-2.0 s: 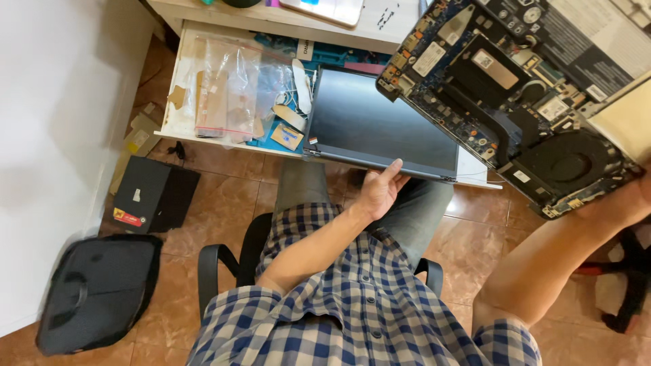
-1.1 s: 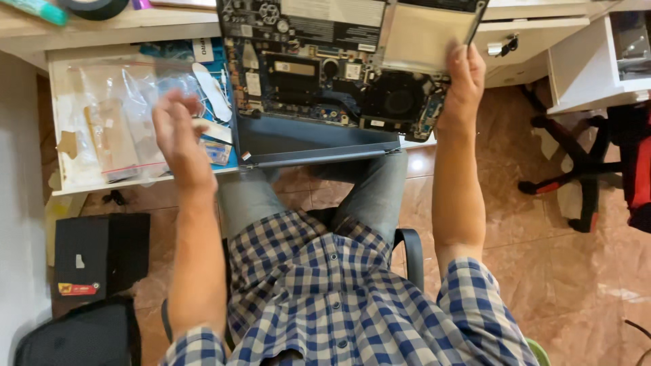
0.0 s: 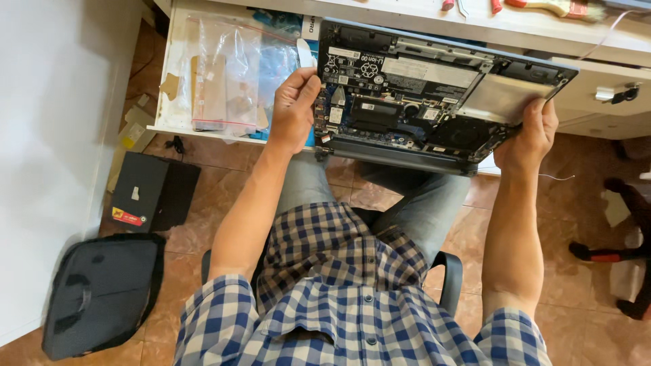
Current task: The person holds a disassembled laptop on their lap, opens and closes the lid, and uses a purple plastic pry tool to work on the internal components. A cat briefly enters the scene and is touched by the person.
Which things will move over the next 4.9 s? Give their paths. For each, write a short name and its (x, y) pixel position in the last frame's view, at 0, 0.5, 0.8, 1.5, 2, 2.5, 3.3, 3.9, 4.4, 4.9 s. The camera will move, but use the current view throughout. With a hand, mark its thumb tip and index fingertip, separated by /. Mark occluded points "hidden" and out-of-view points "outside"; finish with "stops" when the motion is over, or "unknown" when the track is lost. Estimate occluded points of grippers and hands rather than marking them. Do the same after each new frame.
laptop base with exposed motherboard: (427, 94) (433, 108) (435, 112) (432, 106) (431, 111) (424, 117) (419, 107) (416, 105) (422, 111) (424, 116)
left hand: (316, 79)/(323, 74) (317, 98)/(324, 92) (319, 101)/(327, 93) (330, 144)/(326, 144) (328, 151)/(330, 151) (408, 134)/(401, 101) (461, 70)/(455, 55) (458, 61)/(451, 47) (460, 76)/(456, 59) (465, 96)/(458, 80)
right hand: (538, 99)/(537, 78) (548, 116)/(542, 94) (551, 123)/(546, 102) (547, 113)/(535, 109) (546, 115)/(533, 108) (546, 128)/(534, 141) (487, 172)/(494, 164) (488, 165)/(499, 169) (489, 171)/(500, 172) (494, 165)/(493, 169)

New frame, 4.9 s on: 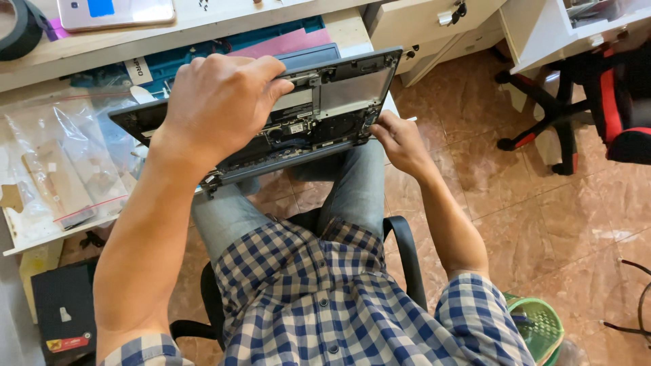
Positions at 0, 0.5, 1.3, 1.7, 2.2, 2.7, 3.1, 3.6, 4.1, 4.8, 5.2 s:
laptop base with exposed motherboard: (280, 114) (279, 120) (286, 118) (294, 116) (293, 132) (280, 127) (274, 130) (275, 114) (275, 101) (278, 141) (292, 164)
laptop screen lid: (305, 59) (300, 63) (247, 75) (238, 83) (241, 100) (227, 91) (225, 89) (288, 166) (284, 168) (258, 94) (266, 105)
left hand: (289, 85)/(276, 72) (293, 92)/(278, 87) (175, 158)/(169, 133) (201, 171)/(185, 182) (201, 181)/(199, 178) (202, 178)/(184, 191) (225, 202)/(173, 168) (256, 179)/(265, 179) (228, 191)/(197, 182) (222, 191)/(193, 184) (219, 190)/(201, 185)
right hand: (373, 126)/(375, 130) (361, 151)/(368, 125) (357, 146)/(366, 126) (359, 146)/(365, 125) (358, 143)/(378, 120) (287, 104)/(303, 78) (286, 104)/(305, 79) (282, 79)/(299, 62) (281, 45)/(300, 34) (294, 120)/(315, 96) (298, 169)/(314, 131)

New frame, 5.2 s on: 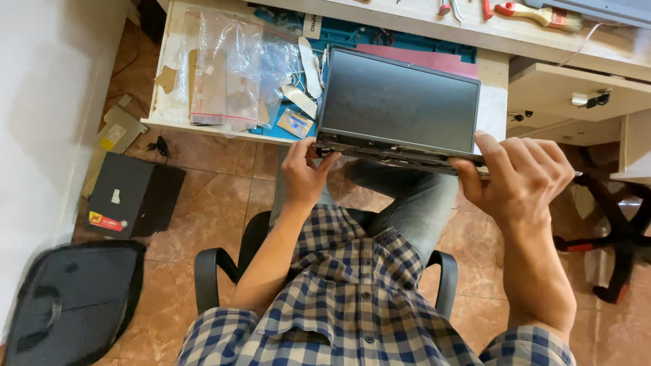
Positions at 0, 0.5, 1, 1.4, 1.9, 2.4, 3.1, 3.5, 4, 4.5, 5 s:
laptop base with exposed motherboard: (427, 159) (424, 154) (457, 152) (422, 150) (422, 139) (423, 139) (425, 92) (428, 91) (423, 103) (418, 109) (409, 116)
laptop screen lid: (399, 102) (397, 102) (397, 102) (400, 95) (411, 84) (412, 87) (385, 158) (388, 160) (393, 169) (388, 169) (385, 172)
left hand: (337, 153)/(320, 142) (373, 166)/(334, 119) (422, 157)/(413, 143) (416, 157)/(414, 143) (415, 148)/(418, 121) (416, 150)/(418, 124) (412, 65)/(418, 23) (414, 61)/(392, 34) (410, 82)/(393, 56) (419, 93)/(403, 51) (417, 96)/(423, 47)
right hand: (453, 163)/(478, 139) (449, 158)/(482, 136) (490, 215)/(478, 211) (454, 171)/(470, 166) (456, 172)/(464, 166) (443, 174)/(460, 166) (461, 182)/(472, 173) (461, 184)/(473, 172) (459, 184)/(479, 166) (436, 188)/(457, 175) (437, 190)/(450, 173)

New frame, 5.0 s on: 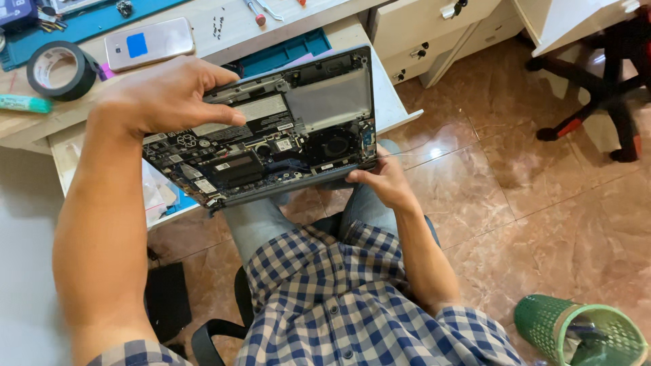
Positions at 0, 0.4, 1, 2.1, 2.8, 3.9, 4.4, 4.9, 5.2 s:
laptop base with exposed motherboard: (270, 132) (281, 137) (340, 291) (313, 266) (312, 268) (312, 266) (316, 276) (319, 285) (319, 287)
laptop screen lid: (290, 186) (293, 190) (311, 239) (319, 225) (326, 313) (326, 313) (329, 244) stops
left hand: (240, 122)/(235, 75) (253, 134)/(250, 83) (296, 332)/(263, 335) (299, 281)/(282, 278) (302, 277)/(294, 245) (300, 280)/(285, 278) (303, 282)/(287, 278) stops
right hand: (348, 174)/(353, 152) (361, 180)/(362, 165) (395, 295)/(391, 277) (403, 259)/(387, 247) (390, 280)/(391, 269) (390, 256)/(383, 250) (385, 275)/(391, 264) (375, 290)/(373, 288) (404, 284)/(396, 276)

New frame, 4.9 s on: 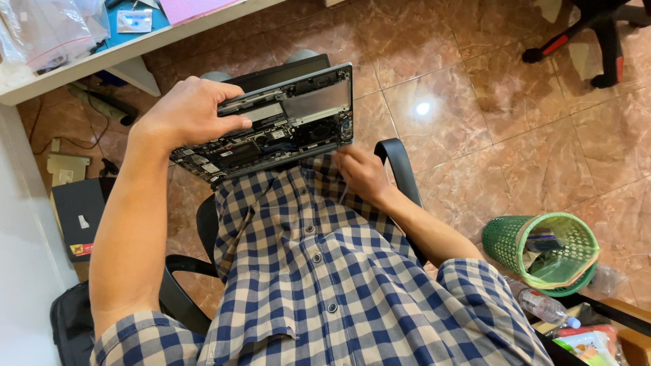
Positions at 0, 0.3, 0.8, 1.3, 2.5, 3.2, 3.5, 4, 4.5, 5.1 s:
laptop base with exposed motherboard: (270, 124) (268, 125) (268, 133) (275, 142) (273, 139) (246, 108) (239, 104) (247, 105) (251, 103) (254, 99)
laptop screen lid: (280, 72) (280, 72) (274, 84) (271, 96) (232, 108) (249, 196) (252, 187) (230, 203) (231, 197) (236, 193)
left hand: (252, 117)/(236, 114) (252, 119)/(234, 117) (247, 134)/(238, 130) (250, 150)/(242, 141) (212, 201)/(199, 198) (157, 205)/(160, 176) (150, 199)/(154, 170) (126, 195)/(128, 197) (126, 197)/(150, 195) (154, 200)/(157, 192)
right hand: (336, 158)/(334, 156) (366, 153)/(358, 141) (348, 147)/(347, 131) (343, 147)/(348, 136) (346, 152)/(345, 138) (366, 163)/(348, 126) (364, 156)/(349, 121) (366, 153)/(356, 129) (369, 148)/(362, 126) (370, 147)/(361, 126)

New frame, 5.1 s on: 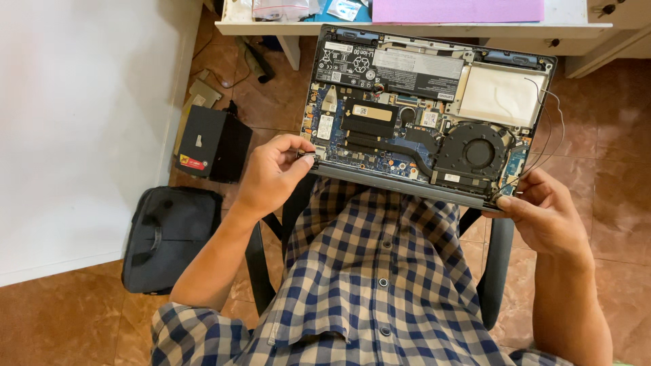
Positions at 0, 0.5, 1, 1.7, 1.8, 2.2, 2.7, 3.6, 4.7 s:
laptop base with exposed motherboard: (427, 114) (427, 114) (427, 114) (427, 112) (427, 111) (427, 113) (428, 111) (420, 125) (409, 120)
left hand: (311, 158)/(314, 152) (327, 166)/(327, 160) (303, 156)/(303, 140) (306, 164)/(312, 162) (298, 162)/(305, 162) (302, 160)/(296, 134) (300, 163)/(293, 135) (300, 166)/(301, 150) (305, 165)/(303, 148)
right hand: (503, 201)/(501, 178) (503, 201)/(503, 180) (505, 202)/(504, 181) (505, 198)/(507, 178) (506, 198)/(507, 178) (506, 201)/(508, 180) (507, 201)/(507, 176) (506, 208)/(505, 185) (498, 205)/(514, 186)

